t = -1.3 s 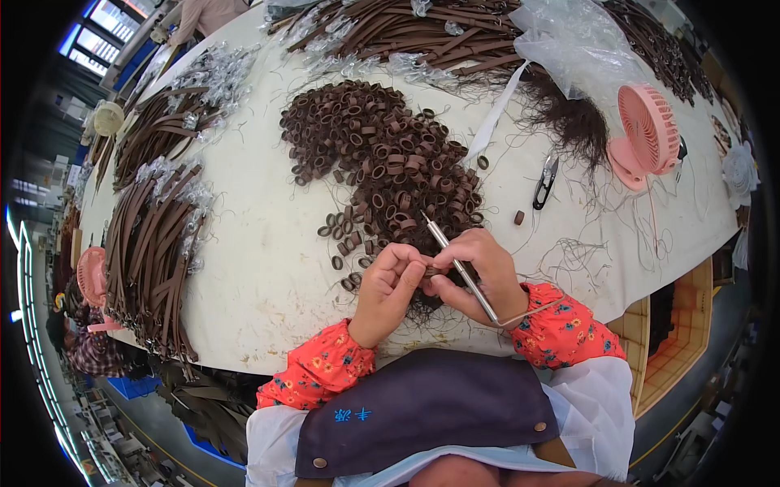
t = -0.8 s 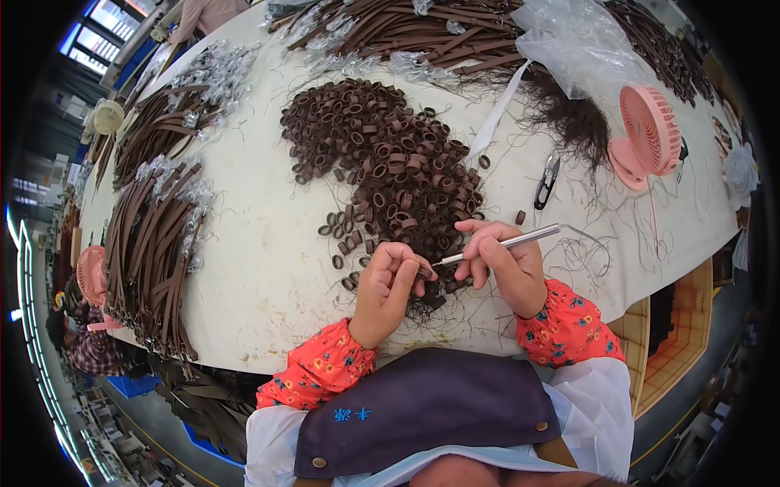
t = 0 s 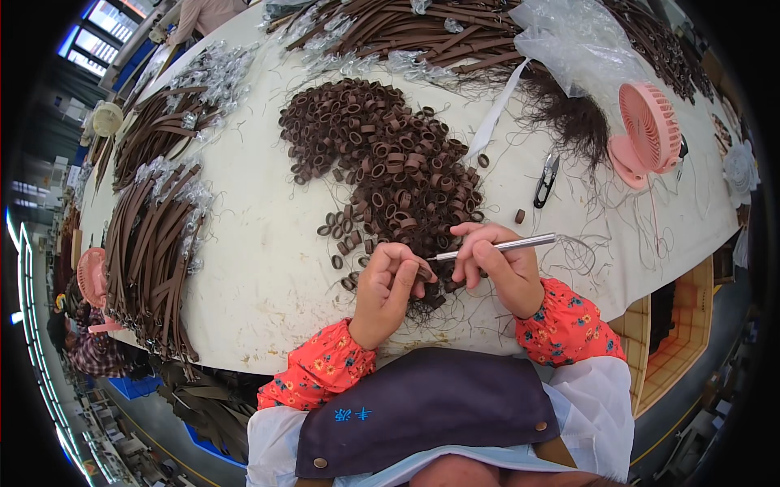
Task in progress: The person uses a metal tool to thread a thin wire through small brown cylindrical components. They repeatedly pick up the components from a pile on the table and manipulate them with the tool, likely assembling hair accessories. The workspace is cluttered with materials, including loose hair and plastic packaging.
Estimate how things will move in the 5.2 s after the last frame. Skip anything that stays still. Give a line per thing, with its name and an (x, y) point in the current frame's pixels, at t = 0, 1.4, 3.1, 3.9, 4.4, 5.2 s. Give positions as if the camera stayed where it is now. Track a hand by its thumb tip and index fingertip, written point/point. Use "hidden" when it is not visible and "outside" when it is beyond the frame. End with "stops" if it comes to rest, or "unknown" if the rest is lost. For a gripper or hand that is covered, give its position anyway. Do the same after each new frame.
silver pen-shaped metal tool: (494, 247) (470, 260) (496, 255) (509, 246) (464, 255) (471, 256)
small brown loop: (425, 273) (432, 266) (419, 259) (417, 257) (433, 267) (438, 265)
left hand: (411, 263)/(413, 259) (431, 278)/(431, 260) (409, 258)/(414, 262) (409, 258)/(413, 260) (420, 275)/(425, 267) (421, 275)/(424, 258)
right hand: (476, 252)/(463, 255) (444, 273)/(449, 249) (481, 257)/(467, 263) (493, 243)/(479, 248) (443, 276)/(441, 253) (443, 277)/(449, 252)

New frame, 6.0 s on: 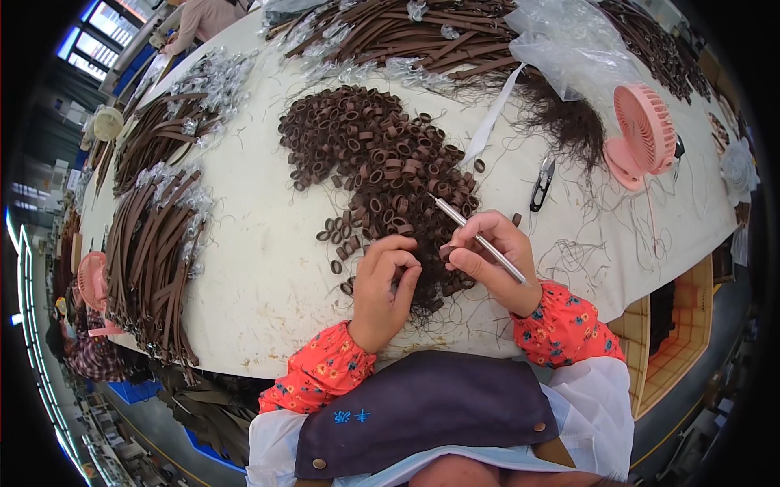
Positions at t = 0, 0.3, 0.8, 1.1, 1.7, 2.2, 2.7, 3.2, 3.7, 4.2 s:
silver pen-shaped metal tool: (480, 240) (466, 264) (455, 270) (457, 273) (448, 287) (467, 260) (465, 253) (491, 253) (504, 242) (505, 238)
small brown loop: (447, 252) (434, 275) (429, 271) (433, 271) (436, 271) (438, 270) (421, 268) (417, 261) (408, 253) hidden
left hand: (411, 264)/(411, 255) (426, 285)/(429, 269) (423, 279)/(422, 271) (413, 271)/(408, 253) (395, 261)/(399, 250) (425, 284)/(428, 248) (416, 273)/(412, 276) (411, 269)/(410, 266) (401, 263)/(400, 256) (410, 280)/(411, 271)
right hand: (457, 258)/(462, 237) (443, 280)/(447, 263) (440, 282)/(439, 268) (440, 283)/(442, 271) (442, 301)/(437, 294) (446, 280)/(453, 261) (453, 271)/(446, 245) (483, 252)/(466, 259) (499, 241)/(480, 247) (501, 235)/(478, 238)

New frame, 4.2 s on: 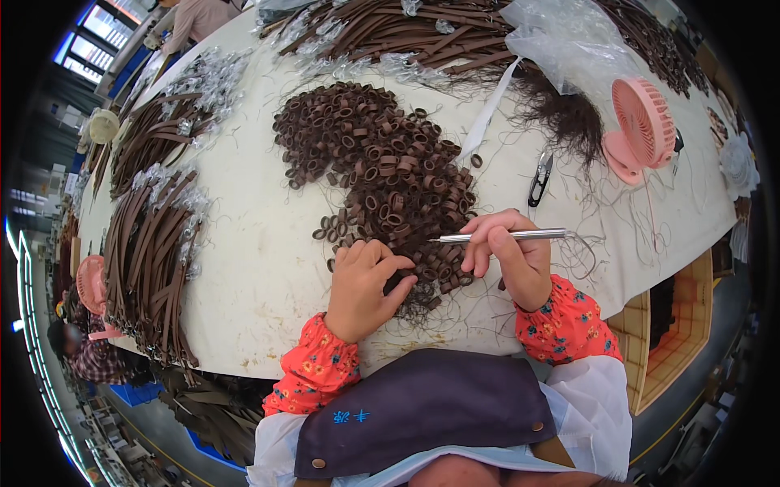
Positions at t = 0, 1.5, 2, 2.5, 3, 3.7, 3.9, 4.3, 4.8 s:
silver pen-shaped metal tool: (502, 235) (498, 236) (461, 259) (460, 264) (460, 264) (468, 256) (493, 247) (489, 249) (483, 259)
left hand: (407, 278)/(408, 269) (421, 278)/(428, 267) (419, 276)/(424, 267) (416, 275)/(421, 265) (425, 276)/(425, 261) (408, 263)/(411, 261) stops
right hand: (498, 232)/(475, 235) (492, 233)/(471, 236) (443, 276)/(440, 259) (442, 275)/(440, 260) (441, 273)/(439, 261) (452, 273)/(442, 240) (478, 249)/(457, 258) (472, 253)/(453, 263) (450, 272)/(449, 256)

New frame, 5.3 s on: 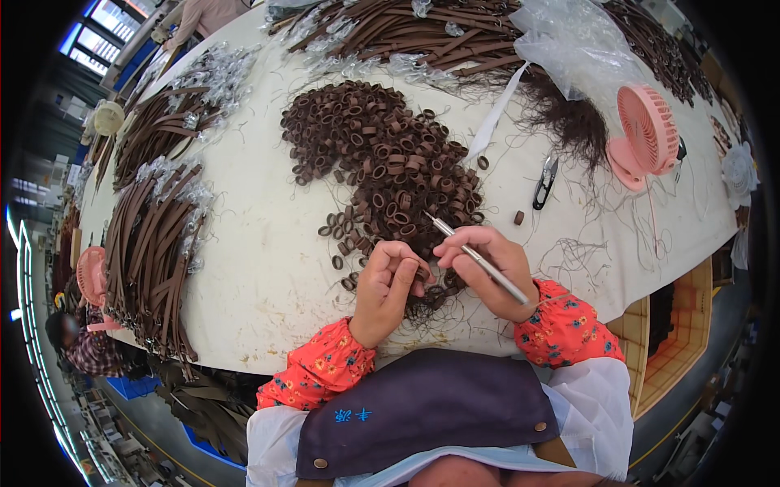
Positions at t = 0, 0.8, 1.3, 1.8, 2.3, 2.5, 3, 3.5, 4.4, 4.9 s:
silver pen-shaped metal tool: (480, 261) (490, 251) (489, 255) (466, 269) (461, 275) (476, 257) (490, 250) (490, 250) (472, 254) (492, 238)
small brown loop: (423, 273) (424, 275) (424, 275) (432, 269) (430, 273) (425, 271) (425, 273) (425, 273) (436, 267) (418, 254)
left hand: (411, 259)/(412, 256) (413, 262)/(414, 257) (413, 263)/(413, 257) (416, 263)/(421, 252) (419, 264)/(425, 260) (413, 261)/(415, 258) (414, 262)/(416, 259) (413, 262)/(416, 257) (428, 273)/(432, 260) (406, 254)/(410, 252)
right hand: (459, 257)/(452, 245) (472, 256)/(455, 265) (459, 268)/(455, 253) (443, 278)/(442, 253) (442, 277)/(437, 258) (453, 265)/(450, 245) (471, 252)/(455, 261) (472, 252)/(454, 259) (449, 268)/(445, 240) (476, 239)/(461, 217)

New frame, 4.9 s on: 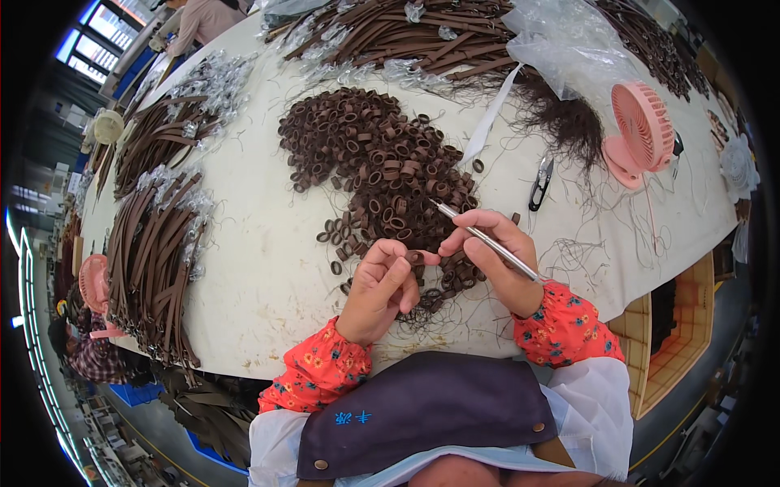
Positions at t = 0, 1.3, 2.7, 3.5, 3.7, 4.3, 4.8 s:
silver pen-shaped metal tool: (487, 241) (460, 265) (491, 254) (502, 244) (500, 245) (500, 242) (474, 256)
small brown loop: (414, 258) (432, 271) (419, 261) hidden hidden hidden hidden
left hand: (403, 258)/(407, 256) (419, 281)/(421, 272) (410, 264)/(413, 265) (424, 294)/(426, 290) (412, 276)/(413, 272) (402, 291)/(410, 271) (395, 273)/(393, 262)
right hand: (471, 242)/(457, 220) (438, 286)/(433, 253) (474, 257)/(457, 263) (484, 240)/(466, 243) (478, 243)/(463, 244) (482, 241)/(464, 241) (454, 265)/(448, 250)

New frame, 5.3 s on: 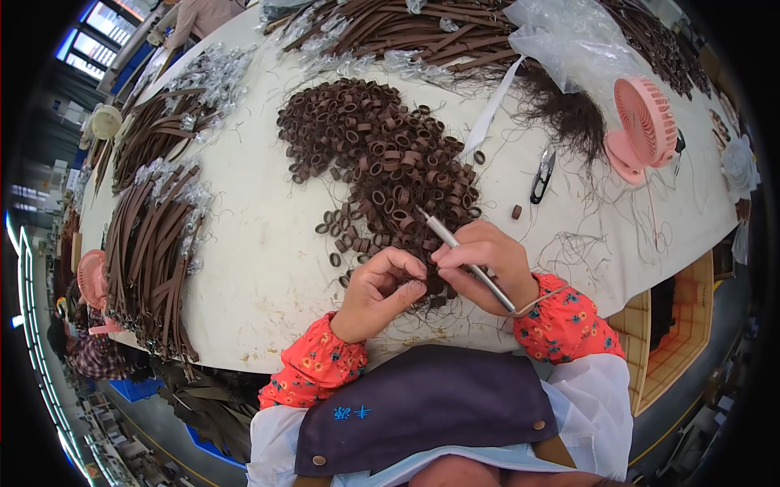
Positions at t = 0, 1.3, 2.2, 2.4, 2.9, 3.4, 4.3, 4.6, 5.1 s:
silver pen-shaped metal tool: (470, 264) (481, 245) (469, 250) (463, 253) (495, 239) (502, 235) (505, 235) (474, 254) (463, 258)
small brown loop: (438, 268) (444, 251) (431, 258) (427, 258) (418, 252) (404, 243) hidden hidden hidden
small brown loop: hidden hidden hidden hidden hidden hidden (421, 284) (432, 277) (437, 268)
left hand: (420, 287)/(417, 271) (401, 254)/(399, 241) (427, 271)/(423, 260) (419, 267)/(415, 259) (410, 262)/(408, 256) (394, 253)/(391, 245) (418, 294)/(416, 279) (429, 289)/(423, 272) (434, 280)/(421, 260)
right hand: (448, 269)/(448, 258) (452, 259)/(455, 240) (442, 268)/(446, 244) (443, 263)/(441, 246) (481, 241)/(461, 248) (490, 232)/(469, 238) (488, 234)/(471, 230) (450, 272)/(447, 246) (446, 275)/(443, 249)

